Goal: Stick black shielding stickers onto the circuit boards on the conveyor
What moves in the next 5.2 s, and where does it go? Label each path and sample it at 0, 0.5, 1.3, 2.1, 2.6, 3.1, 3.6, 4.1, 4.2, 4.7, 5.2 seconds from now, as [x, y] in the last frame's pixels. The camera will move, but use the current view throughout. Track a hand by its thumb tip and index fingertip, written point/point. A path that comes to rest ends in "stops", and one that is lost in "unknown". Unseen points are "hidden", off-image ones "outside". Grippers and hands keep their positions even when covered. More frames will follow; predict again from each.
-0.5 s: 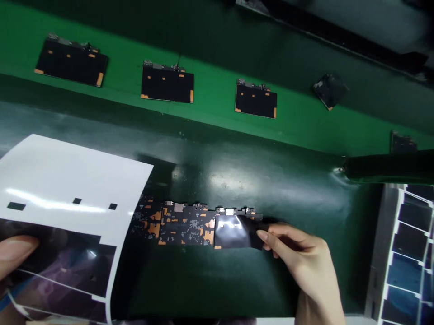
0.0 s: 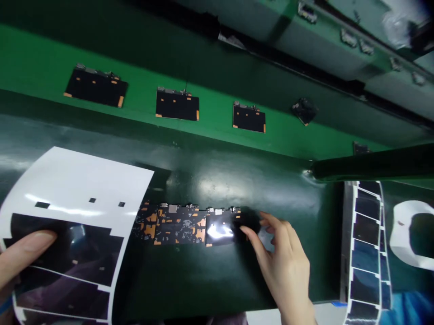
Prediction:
white backing sheet of black stickers: hidden [72, 261] [57, 295] outside outside [103, 251] [84, 305] outside outside outside outside
circuit board: [223, 226] [227, 161] [88, 78] [276, 129] stops
black shielding sticker: [223, 229] [227, 163] [91, 80] [277, 130] stops
black shielding sticker: hidden [78, 241] [81, 262] [95, 215] [95, 259] [220, 145] [129, 226] [209, 221] [219, 220] [180, 228] [197, 231]
black shielding sticker: hidden [55, 298] outside [86, 280] [136, 282] [113, 251] [111, 299] hidden outside outside outside
right hand: [246, 234]/[259, 220] [222, 191]/[228, 166] [31, 68]/[33, 45] [109, 276]/[89, 243] [123, 311]/[77, 313] [241, 166]/[216, 167] unknown

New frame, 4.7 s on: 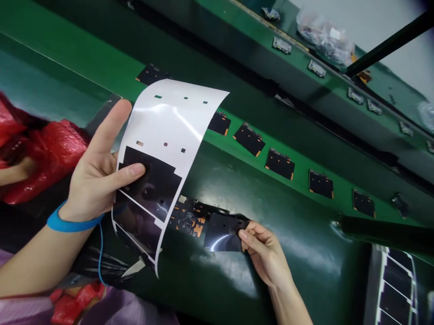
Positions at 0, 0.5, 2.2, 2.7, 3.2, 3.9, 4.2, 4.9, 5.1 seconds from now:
white backing sheet of black stickers: [159, 167] [162, 159] [162, 155] [162, 153] [160, 159] [157, 170] [148, 165] [198, 208] [204, 197]
circuit board: [224, 228] [224, 228] [224, 228] [224, 228] [224, 228] [237, 215] [205, 104] [202, 87] [202, 87]
black shielding sticker: [226, 233] [230, 240] [228, 237] [227, 236] [224, 233] [238, 218] [205, 104] [201, 89] [201, 89]
black shielding sticker: [149, 181] [149, 183] [152, 184] [149, 184] [149, 182] [149, 179] [141, 168] [207, 189] [210, 189]
left hand: [147, 167]/[116, 108] [150, 171]/[119, 112] [149, 181]/[115, 112] [149, 176]/[107, 114] unknown
right hand: [244, 232]/[247, 241] [247, 242]/[249, 252] [245, 239]/[248, 246] [245, 238]/[248, 246] [241, 236]/[249, 243] [247, 235]/[238, 218] [211, 134]/[212, 113] [204, 221]/[206, 193] [209, 219]/[206, 199]

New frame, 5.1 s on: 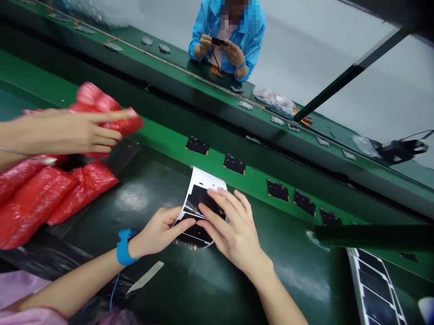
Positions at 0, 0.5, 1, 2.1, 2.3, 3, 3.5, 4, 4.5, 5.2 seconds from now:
white backing sheet of black stickers: [199, 208] [195, 225] [200, 212] [190, 206] [187, 209] [187, 229] [185, 205] [171, 181] [199, 203] [184, 207]
circuit board: [189, 235] [189, 235] [189, 235] [189, 235] [189, 235] [189, 235] [189, 235] [181, 237] [221, 233] [221, 233]
black shielding sticker: [203, 201] [193, 219] [204, 208] [193, 191] [191, 190] [192, 214] [182, 191] [123, 172] [193, 221] [285, 216]
left hand: [193, 220]/[195, 224] [192, 231]/[193, 235] [190, 225]/[193, 229] [183, 206]/[188, 207] [185, 207]/[189, 208] [188, 223]/[185, 230] [176, 206]/[181, 192] [158, 191]/[155, 209] [171, 226]/[192, 223] [182, 201]/[193, 192]
right hand: [203, 220]/[200, 208] [204, 226]/[195, 225] [221, 163]/[215, 160] [235, 167]/[230, 162] [205, 195]/[201, 185] [196, 213]/[193, 221] [198, 198]/[190, 193] [197, 251]/[184, 244] [230, 241]/[200, 223] [306, 234]/[308, 232]

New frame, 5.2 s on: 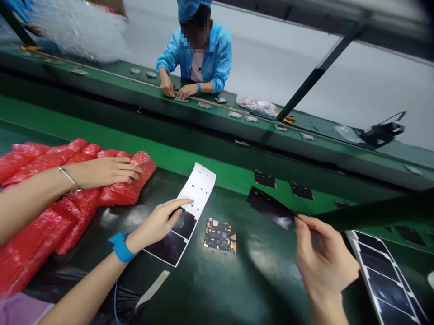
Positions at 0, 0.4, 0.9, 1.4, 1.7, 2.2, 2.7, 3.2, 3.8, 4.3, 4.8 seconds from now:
white backing sheet of black stickers: [183, 215] [178, 234] stops
circuit board: [220, 236] [220, 236] [220, 236] [220, 236] [220, 236] [220, 236] [220, 236] [220, 236] [220, 236] [245, 184] [260, 181]
black shielding sticker: [271, 208] [272, 216] [267, 219] [227, 240] [228, 244] [228, 244] [227, 243] [227, 242] [225, 238] [245, 186] [260, 181]
red bubble wrap bag: [136, 177] [136, 177] [136, 177] [136, 177] [136, 177] [136, 177] [136, 177] [136, 177] [136, 177] [136, 177] [162, 193]
left hand: [180, 210]/[190, 200] [190, 234]/[192, 222] [210, 250]/[216, 227] [192, 253]/[194, 224] [195, 241]/[194, 228] [194, 241]/[194, 227] [195, 242]/[195, 227] [194, 243]/[195, 228] [208, 276]/[213, 244] [179, 247]/[183, 223] [154, 229]/[159, 221]
right hand: [294, 222]/[295, 219] [286, 236]/[289, 237] [282, 226]/[285, 232] [238, 234]/[243, 243] [242, 239]/[246, 246] [241, 241]/[245, 246] [240, 240]/[244, 246] [240, 239]/[244, 246] [242, 239]/[243, 228] [232, 193]/[234, 181] [155, 185]/[159, 179]

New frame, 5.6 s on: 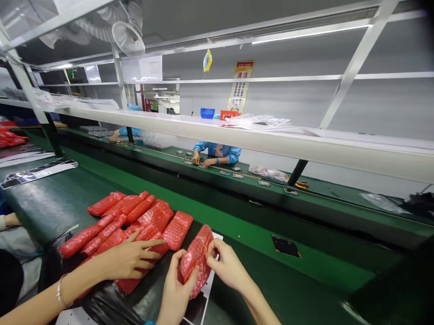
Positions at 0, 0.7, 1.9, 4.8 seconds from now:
red bubble wrap bag: [197, 259] [240, 281] [280, 311] hidden
stack of circuit boards: hidden hidden [262, 288] [235, 302]
left hand: [189, 261]/[183, 252] [232, 306]/[229, 296] outside/[241, 318] unknown
right hand: [209, 257]/[210, 260] [249, 242]/[245, 239] [292, 275]/[285, 277] [230, 291]/[220, 274]

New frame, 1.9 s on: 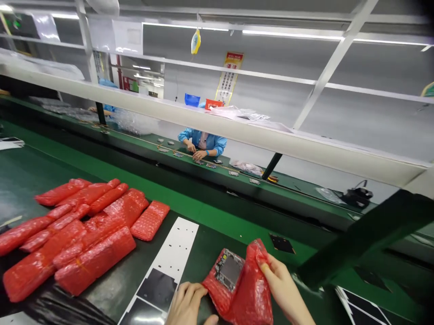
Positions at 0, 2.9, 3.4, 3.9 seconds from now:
stack of circuit boards: [230, 269] [202, 285] [202, 269] [202, 269]
right hand: [256, 256]/[250, 258] [197, 276]/[189, 260] unknown

